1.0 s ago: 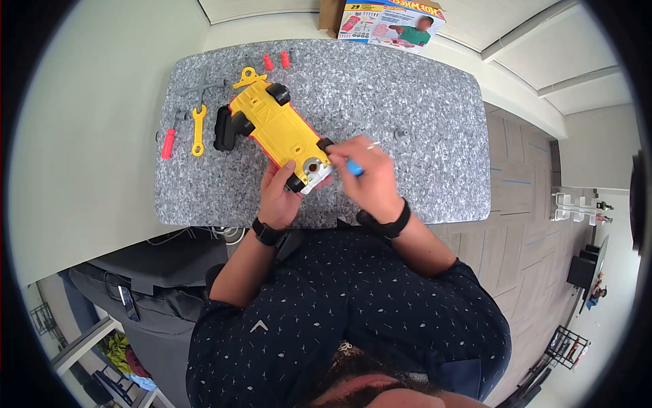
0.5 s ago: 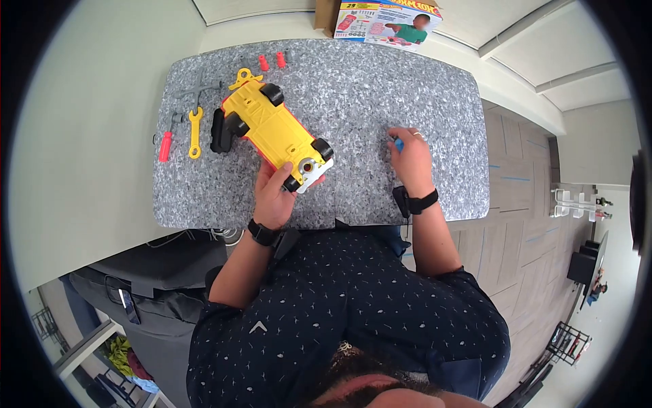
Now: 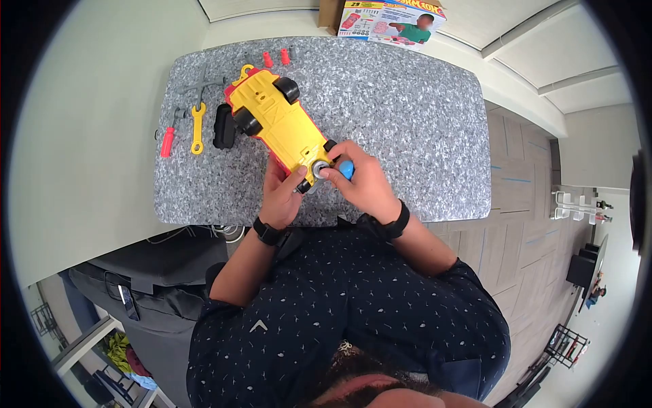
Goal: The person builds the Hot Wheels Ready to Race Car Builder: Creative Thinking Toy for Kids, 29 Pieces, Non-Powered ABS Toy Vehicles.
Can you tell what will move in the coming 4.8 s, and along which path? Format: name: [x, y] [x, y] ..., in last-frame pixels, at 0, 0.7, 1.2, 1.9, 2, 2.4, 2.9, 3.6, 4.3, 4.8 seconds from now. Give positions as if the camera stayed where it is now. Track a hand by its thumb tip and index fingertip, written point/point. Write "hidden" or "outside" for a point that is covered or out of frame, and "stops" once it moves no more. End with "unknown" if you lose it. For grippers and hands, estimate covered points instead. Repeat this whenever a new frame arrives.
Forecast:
red and yellow toy car: [279, 129] [256, 123] [256, 120] [256, 120] [256, 119] [257, 120] [276, 106] [355, 114] stops
blue-handled toy screwdriver: [346, 168] [339, 162] [339, 167] [339, 172] [338, 169] [337, 174] [410, 160] [411, 123] [409, 120] [408, 129]
gray plastic screw: [320, 169] [300, 159] hidden hidden hidden hidden hidden hidden hidden hidden
left hand: [301, 169]/[291, 140] [284, 162]/[267, 138] [293, 166]/[267, 140] [294, 166]/[268, 140] [293, 166]/[267, 141] [294, 167]/[270, 144] [290, 160]/[261, 129] [321, 135]/[334, 104] [320, 141]/[321, 105] [286, 142]/[274, 104]
right hand: [331, 167]/[333, 159] [345, 172]/[346, 162] [342, 169]/[350, 149] [343, 173]/[352, 146] [342, 174]/[351, 147] [335, 181]/[344, 162] [386, 149]/[383, 139] [394, 115]/[396, 108] [405, 125]/[415, 115] [410, 119]/[415, 116]

